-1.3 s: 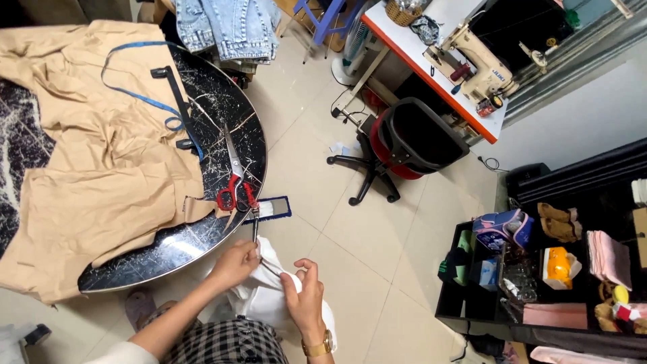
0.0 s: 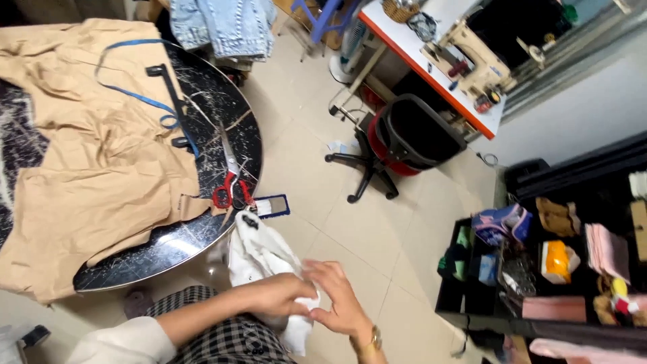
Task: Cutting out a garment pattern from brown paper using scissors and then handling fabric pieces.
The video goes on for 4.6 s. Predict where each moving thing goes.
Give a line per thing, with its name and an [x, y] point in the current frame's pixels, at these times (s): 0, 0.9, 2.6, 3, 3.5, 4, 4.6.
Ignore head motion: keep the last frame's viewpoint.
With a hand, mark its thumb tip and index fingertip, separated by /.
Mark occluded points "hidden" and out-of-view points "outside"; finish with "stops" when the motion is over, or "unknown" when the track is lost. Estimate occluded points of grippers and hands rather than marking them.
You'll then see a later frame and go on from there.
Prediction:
white shorts: [265, 265] [346, 250] hidden hidden hidden [331, 172] [395, 99]
black clip hanger: [177, 106] [177, 106] [177, 106] [180, 101] [253, 98] [407, 124] [438, 106]
left hand: [308, 310]/[307, 305] [300, 209]/[295, 207] unknown
right hand: [310, 316]/[303, 274] [417, 292]/[424, 291] [195, 130]/[188, 128] [182, 131]/[182, 132] [236, 109]/[227, 100] [393, 98]/[388, 114] [431, 69]/[433, 86]

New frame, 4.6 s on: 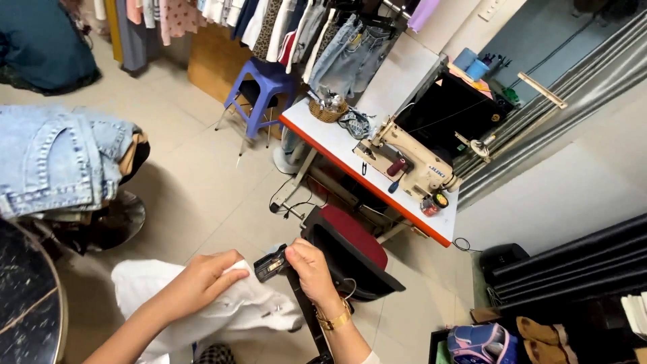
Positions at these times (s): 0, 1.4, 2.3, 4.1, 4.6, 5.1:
white shorts: [222, 308] [216, 80] [191, 22] hidden hidden [200, 43]
black clip hanger: [304, 305] [251, 48] outside hidden hidden [209, 33]
left hand: [245, 270]/[223, 280] [239, 64]/[228, 64] outside unknown
right hand: [288, 247]/[299, 268] [238, 32]/[246, 47] [246, 19]/[243, 18] unknown

